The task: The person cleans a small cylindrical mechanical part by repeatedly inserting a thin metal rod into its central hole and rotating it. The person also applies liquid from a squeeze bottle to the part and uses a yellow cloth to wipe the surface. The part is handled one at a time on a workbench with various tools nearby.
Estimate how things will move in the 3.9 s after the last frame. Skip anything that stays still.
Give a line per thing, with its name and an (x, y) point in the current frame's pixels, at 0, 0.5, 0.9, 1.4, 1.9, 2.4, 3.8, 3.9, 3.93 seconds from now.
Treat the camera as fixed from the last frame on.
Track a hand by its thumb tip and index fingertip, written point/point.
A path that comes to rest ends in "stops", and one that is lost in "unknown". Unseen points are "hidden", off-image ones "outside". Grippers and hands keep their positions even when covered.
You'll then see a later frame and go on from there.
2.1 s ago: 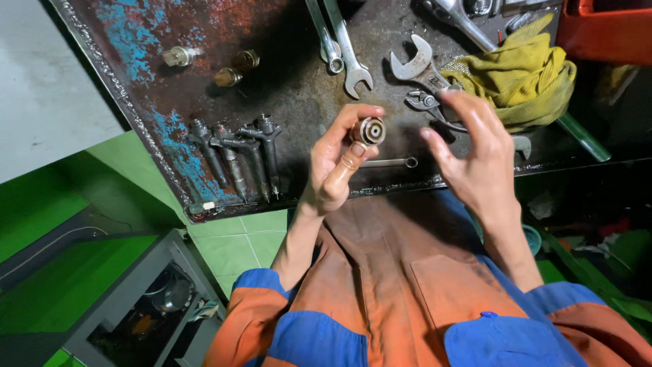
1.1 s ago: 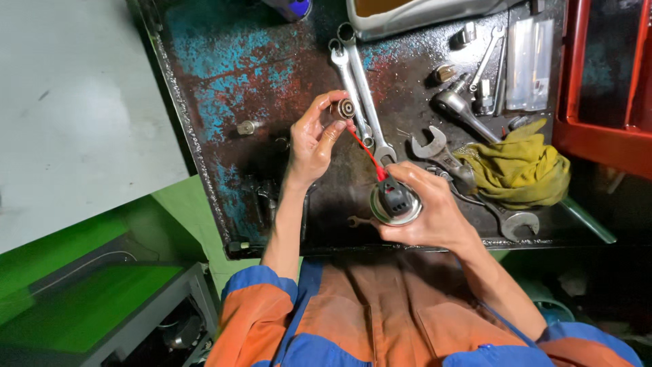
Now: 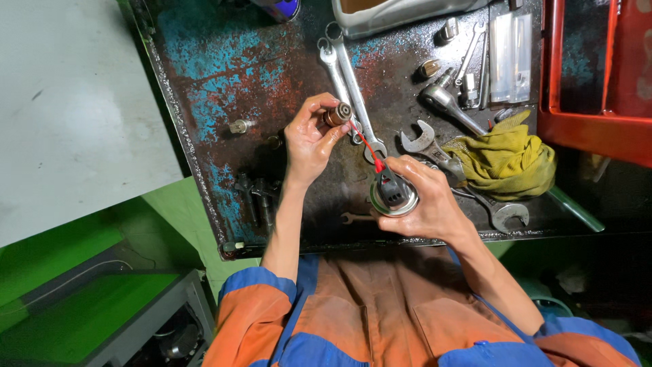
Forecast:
cylindrical metal injector part: (339, 114) (337, 112) (333, 117) (328, 139) (356, 170) (372, 196) (297, 184) (301, 179) (303, 177)
spray can with red straw: (393, 195) (396, 194) (426, 168) (403, 89) stops
brass cap nut: (289, 132) (289, 132) (289, 132) (289, 132) (289, 132) (289, 132) (304, 133) (328, 154) (335, 160)
left hand: (348, 124)/(337, 105) (340, 126)/(333, 102) (326, 125)/(333, 102) (312, 137)/(339, 134) (345, 151)/(365, 164) (373, 173)/(383, 196) (292, 167)/(312, 185) (295, 159)/(315, 178) (296, 157)/(317, 175)
right hand: (378, 213)/(385, 166) (375, 215)/(388, 167) (403, 190)/(428, 136) (372, 104)/(404, 50) (351, 187)/(367, 151) (384, 169)/(381, 183) (307, 128)/(306, 120) (332, 138)/(326, 136) (341, 143)/(331, 142)

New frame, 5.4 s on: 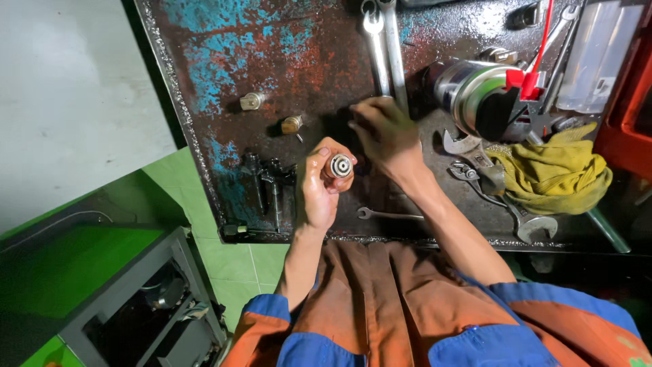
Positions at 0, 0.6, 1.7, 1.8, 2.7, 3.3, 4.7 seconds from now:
cylindrical metal injector part: (339, 166) (404, 200) (429, 210) (432, 204) (446, 223) (442, 240) (455, 232)
thin metal pick with black handle: hidden hidden hidden hidden (483, 226) (497, 258) (476, 261)
left hand: (329, 148)/(355, 159) (371, 169)/(395, 189) (391, 190)/(425, 199) (410, 193)/(424, 182) (447, 242)/(457, 213) (465, 254)/(448, 246) (474, 217)/(458, 223)
right hand: (353, 123)/(355, 106) (392, 216)/(400, 193) (425, 215)/(441, 210) (428, 217)/(447, 207) (470, 218)/(469, 214) (503, 264)/(496, 251) (472, 268)/(468, 259)

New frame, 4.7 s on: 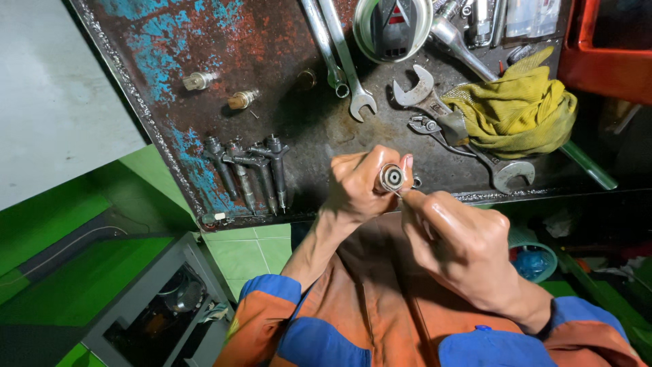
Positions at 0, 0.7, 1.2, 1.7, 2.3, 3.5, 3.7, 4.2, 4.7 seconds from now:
cylindrical metal injector part: (391, 177) (387, 158) (375, 160) (374, 161) (377, 157) (379, 156) (381, 162) (381, 152) (381, 159)
thin metal pick with black handle: (410, 203) (398, 177) (404, 185) (389, 188) (388, 183) (387, 179) (384, 180) (386, 179) (392, 182)
left hand: (407, 158)/(393, 168) (396, 128)/(386, 149) (398, 134)/(384, 153) (385, 128)/(375, 148) (393, 127)/(375, 144) (398, 130)/(384, 151) (399, 132)/(383, 151) (396, 135)/(389, 134) (400, 138)/(391, 142)
right hand: (410, 211)/(404, 203) (400, 198)/(409, 203) (410, 199)/(405, 191) (394, 212)/(402, 213) (390, 191)/(400, 204) (388, 190)/(392, 208) (387, 189)/(396, 211) (393, 181)/(397, 206) (396, 188)/(405, 210)

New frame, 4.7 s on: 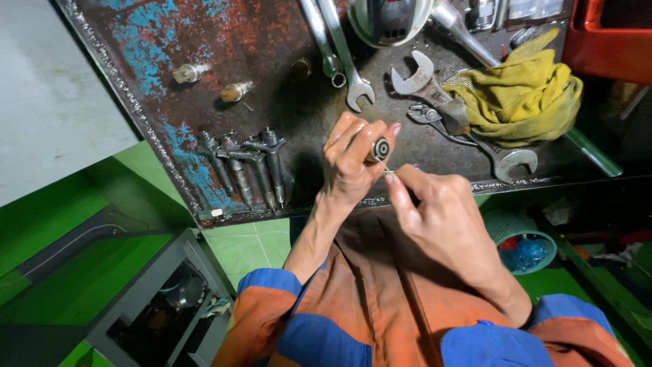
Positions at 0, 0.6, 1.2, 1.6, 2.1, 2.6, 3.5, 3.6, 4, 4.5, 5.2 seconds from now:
cylindrical metal injector part: (379, 149) (384, 143) (374, 144) (366, 180) (366, 183) (371, 178) (377, 177) (372, 177) (375, 178) (385, 184) (384, 182)
thin metal pick with black handle: (390, 172) (392, 164) (390, 169) (411, 168) (401, 174) (403, 171) (402, 169) (402, 170) (403, 171) (403, 175) (409, 174)
left hand: (398, 127)/(388, 131) (405, 129)/(393, 131) (404, 133)/(385, 138) (399, 187)/(378, 189) (380, 187)/(371, 188) (377, 188)/(361, 179) (382, 194)/(368, 179) (382, 191)/(365, 176) (382, 193)/(366, 178) (384, 202)/(370, 184) (390, 187)/(369, 180)
right hand: (394, 179)/(404, 201) (392, 177)/(395, 194) (396, 180)/(391, 172) (431, 173)/(416, 168) (411, 185)/(400, 178) (412, 177)/(401, 174) (420, 177)/(402, 172) (420, 176)/(405, 172) (420, 179)/(407, 176) (421, 182)/(416, 179) (427, 181)/(413, 177)

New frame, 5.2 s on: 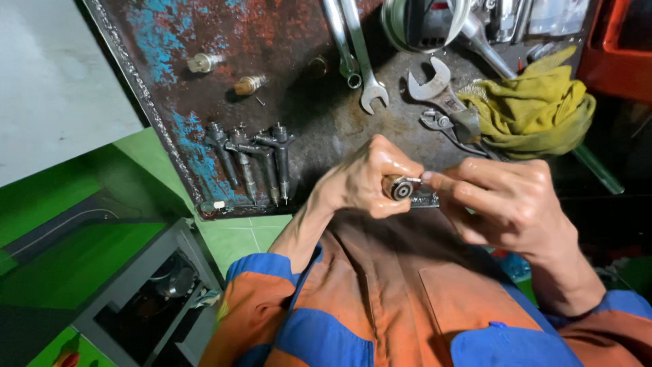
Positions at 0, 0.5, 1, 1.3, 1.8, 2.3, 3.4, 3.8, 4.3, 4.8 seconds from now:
cylindrical metal injector part: (398, 188) (398, 183) (386, 167) (397, 157) (394, 159) (401, 158) (404, 156) (399, 153) (396, 155) (397, 170)
left hand: (404, 192)/(384, 184) (403, 191)/(391, 184) (414, 166)/(402, 168) (419, 150)/(410, 152) (415, 147)/(408, 154) (420, 147)/(411, 152) (424, 144)/(414, 147) (421, 142)/(411, 146) (419, 149)/(407, 152) (404, 194)/(405, 182)
right hand: (444, 189)/(429, 185) (437, 186)/(426, 185) (449, 183)/(438, 177) (438, 184)/(430, 180) (425, 198)/(414, 184) (423, 191)/(417, 182) (421, 188)/(416, 186) (420, 194)/(415, 183) (425, 193)/(422, 188) (434, 202)/(431, 195)

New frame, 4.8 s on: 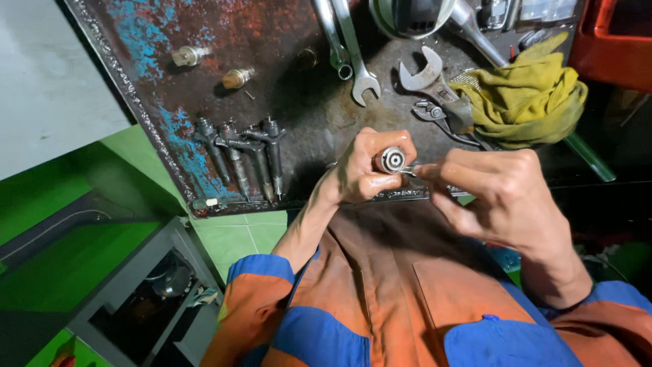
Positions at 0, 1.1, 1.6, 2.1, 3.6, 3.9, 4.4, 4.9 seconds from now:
cylindrical metal injector part: (390, 160) (392, 173) (383, 173) (390, 165) (395, 114) (446, 132) outside outside
thin metal pick with black handle: (420, 172) (417, 188) (422, 177) (422, 173) hidden hidden hidden hidden
left hand: (397, 185)/(398, 172) (391, 198)/(397, 185) (398, 191)/(394, 181) (414, 150)/(410, 159) (419, 120)/(414, 99) (453, 161)/(445, 94) (315, 97)/(321, 84) (305, 85)/(311, 71)
right hand: (427, 191)/(424, 184) (429, 196)/(429, 193) (437, 189)/(435, 185) (426, 179)/(418, 171) (410, 133)/(418, 95) (447, 143)/(454, 105) outside outside

